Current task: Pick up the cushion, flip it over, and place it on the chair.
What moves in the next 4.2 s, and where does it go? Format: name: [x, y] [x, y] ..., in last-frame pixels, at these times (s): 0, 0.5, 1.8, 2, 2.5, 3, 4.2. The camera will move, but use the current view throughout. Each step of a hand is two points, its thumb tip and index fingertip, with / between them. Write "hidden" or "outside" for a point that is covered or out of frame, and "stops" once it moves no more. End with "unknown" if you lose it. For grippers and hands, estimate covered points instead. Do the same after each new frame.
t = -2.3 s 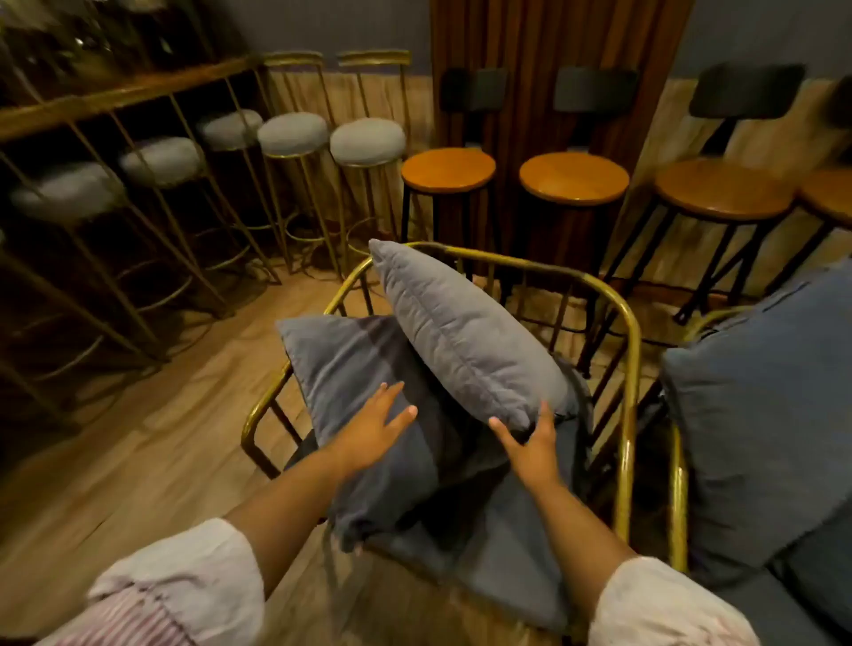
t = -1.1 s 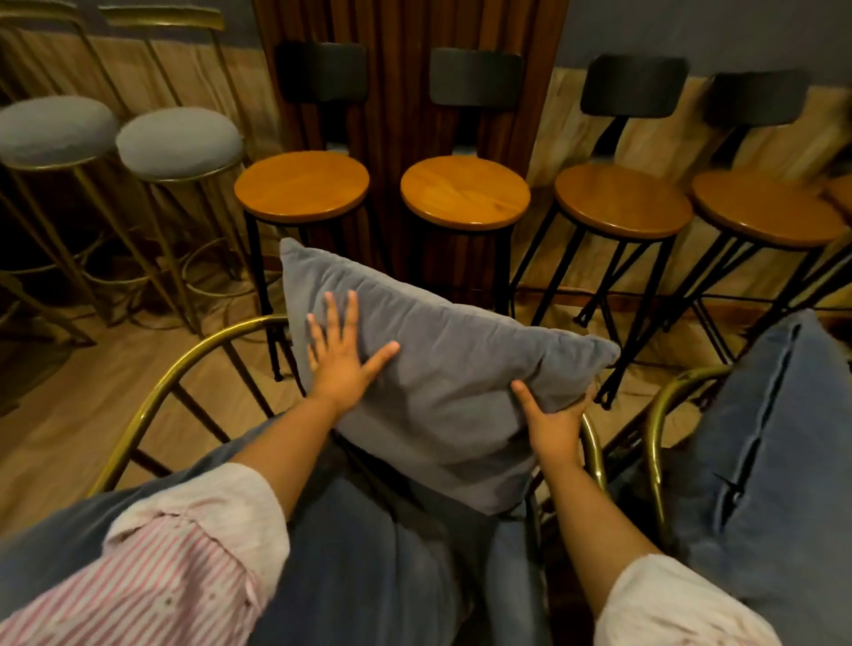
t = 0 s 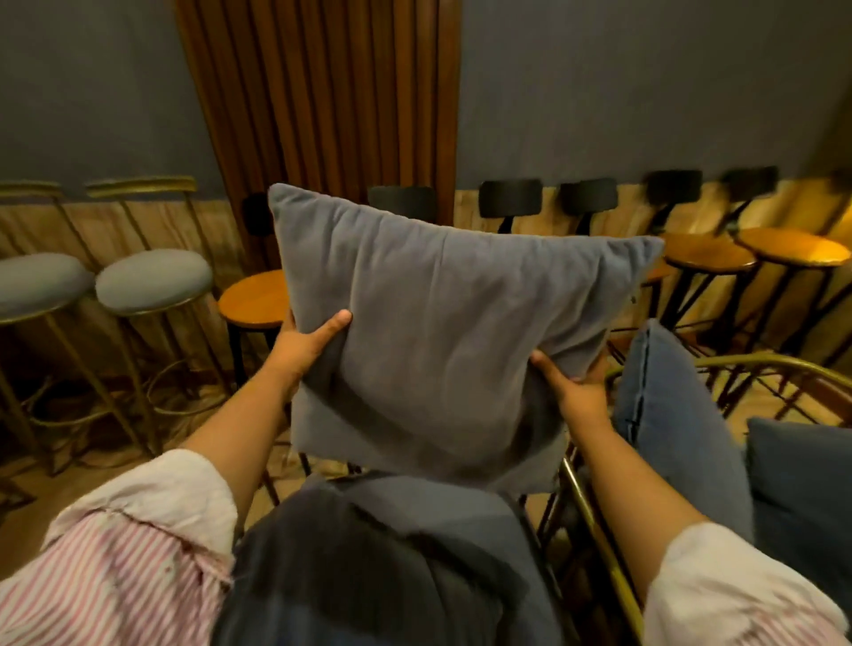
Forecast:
light grey velvet cushion: [446, 346] [594, 348] [786, 503] [769, 525] [760, 518] [779, 447] [779, 447]
blue-grey velvet cushion: [359, 573] [359, 573] [359, 573] [359, 573] [359, 573] [359, 573] outside
left hand: [344, 309]/[300, 296] [493, 266]/[437, 244] outside/[770, 350] outside/[783, 366] outside/[811, 393] outside [227, 640]/[188, 609]
right hand: [533, 353]/[588, 332] outside outside outside outside outside [407, 606]/[442, 603]

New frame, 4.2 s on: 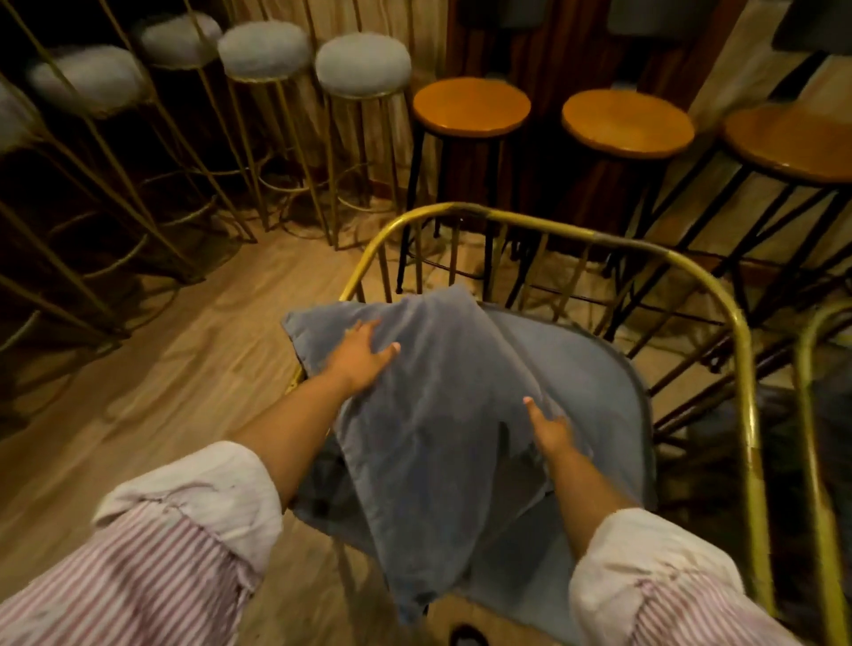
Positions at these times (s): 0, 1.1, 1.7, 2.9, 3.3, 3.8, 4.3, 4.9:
blue-grey velvet cushion: [433, 420] [471, 466] [479, 458] [491, 463] [482, 448] stops
left hand: [400, 342]/[375, 317] [404, 405]/[363, 412] [409, 399]/[378, 396] [427, 424]/[387, 400] [468, 457]/[436, 430] outside outside outside
right hand: [525, 396]/[550, 414] [557, 398]/[592, 397] [578, 417]/[600, 427] [576, 487]/[613, 497] [594, 495]/[602, 495] outside outside outside

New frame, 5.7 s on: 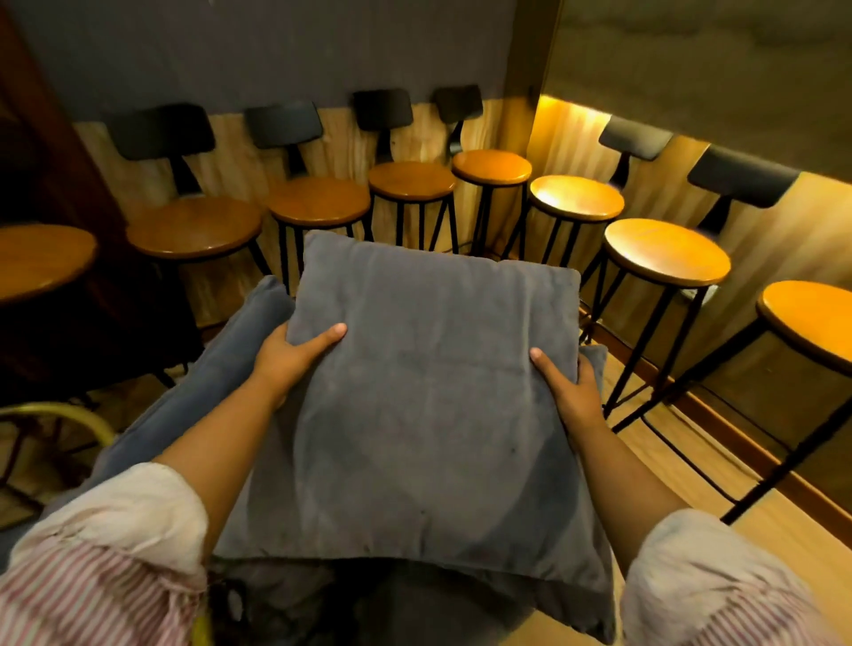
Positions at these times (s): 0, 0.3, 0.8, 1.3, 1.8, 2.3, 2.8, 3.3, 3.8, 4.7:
light grey velvet cushion: [433, 406] [368, 450] outside outside outside outside outside outside stops
left hand: [346, 323]/[317, 317] [188, 411]/[151, 390] unknown
right hand: [534, 350]/[561, 344] [507, 395]/[539, 367] [2, 627]/[165, 496] outside outside outside outside outside outside [489, 608]/[518, 529]

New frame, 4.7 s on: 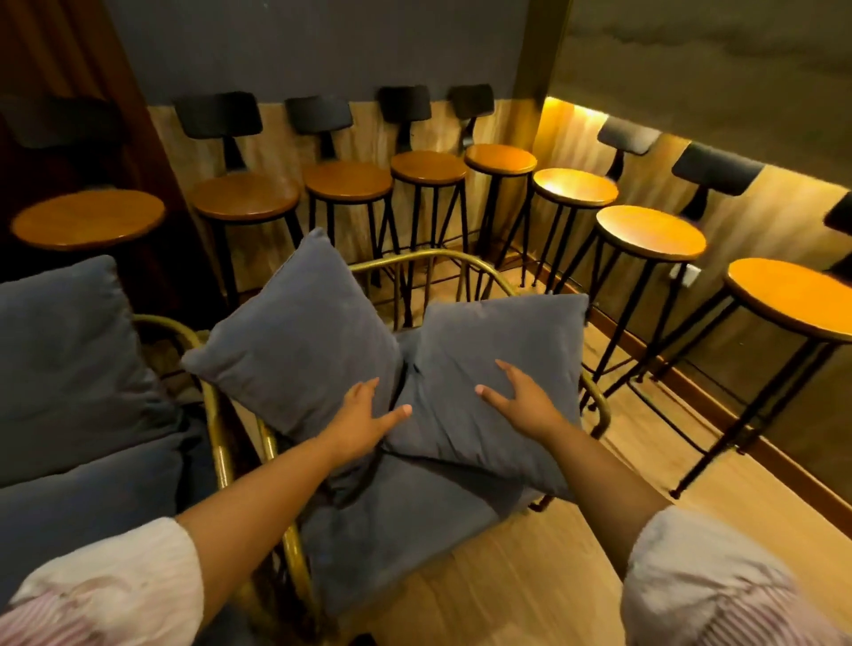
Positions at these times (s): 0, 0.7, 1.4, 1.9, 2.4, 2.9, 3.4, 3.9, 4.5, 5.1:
grey velvet cushion with zipper: [306, 353] [306, 353] [311, 352] [309, 361] [267, 319] [91, 461] outside outside outside outside
left hand: [408, 405]/[374, 377] [312, 317]/[255, 311] [261, 330]/[188, 369] [278, 349]/[222, 377] [207, 282]/[114, 315] outside outside outside outside [250, 424]/[232, 419]
right hand: [477, 386]/[497, 359] [360, 285]/[365, 273] [320, 267]/[325, 253] [334, 287]/[339, 280] [310, 212]/[307, 213] [132, 271]/[153, 270] outside outside outside [322, 431]/[348, 416]

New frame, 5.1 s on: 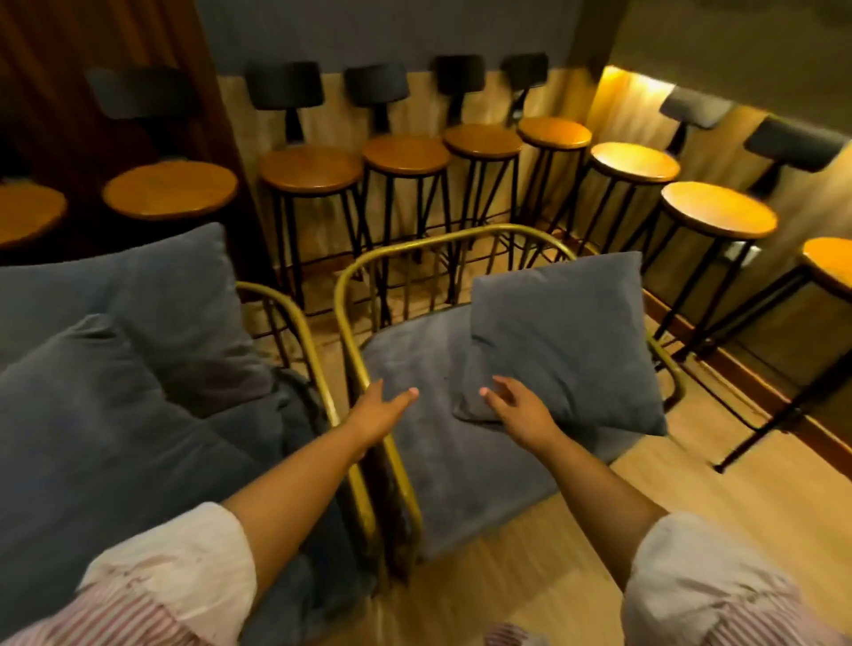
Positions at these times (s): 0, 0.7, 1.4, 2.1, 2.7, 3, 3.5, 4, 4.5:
grey velvet cushion with zipper: [93, 466] [93, 466] [93, 466] [93, 466] [93, 466] [93, 466] [93, 466] [93, 466] [115, 525]
dark grey velvet cushion: [562, 346] [562, 346] [577, 329] [562, 344] [549, 372] [560, 363] stops
left hand: [427, 381]/[390, 377] [530, 309]/[504, 308] [510, 303]/[484, 326] [482, 338]/[445, 354] [473, 378]/[441, 390] [501, 384]/[465, 388] [395, 396]/[363, 400] outside outside
right hand: [481, 392]/[492, 381] [607, 312]/[629, 310] [615, 313]/[648, 295] [578, 311]/[578, 305] [556, 339]/[570, 331] [550, 358]/[552, 351] [436, 370]/[427, 363] [110, 427]/[169, 395] [98, 443]/[174, 393]

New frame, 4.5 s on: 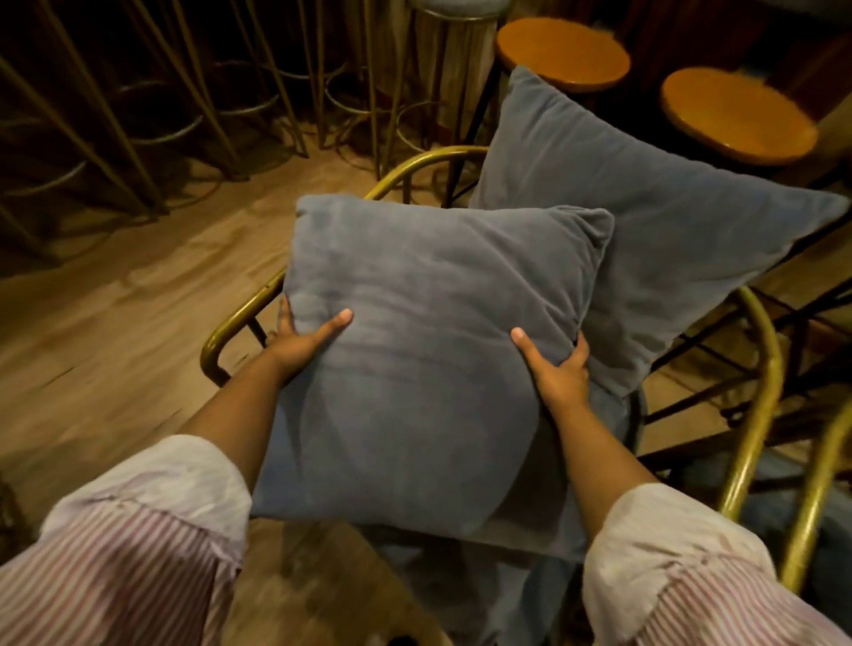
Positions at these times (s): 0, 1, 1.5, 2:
grey velvet cushion with zipper: [433, 366] [632, 429] outside outside
left hand: [352, 309]/[284, 296] [800, 500]/[536, 392] outside outside
right hand: [515, 327]/[577, 327] outside outside outside

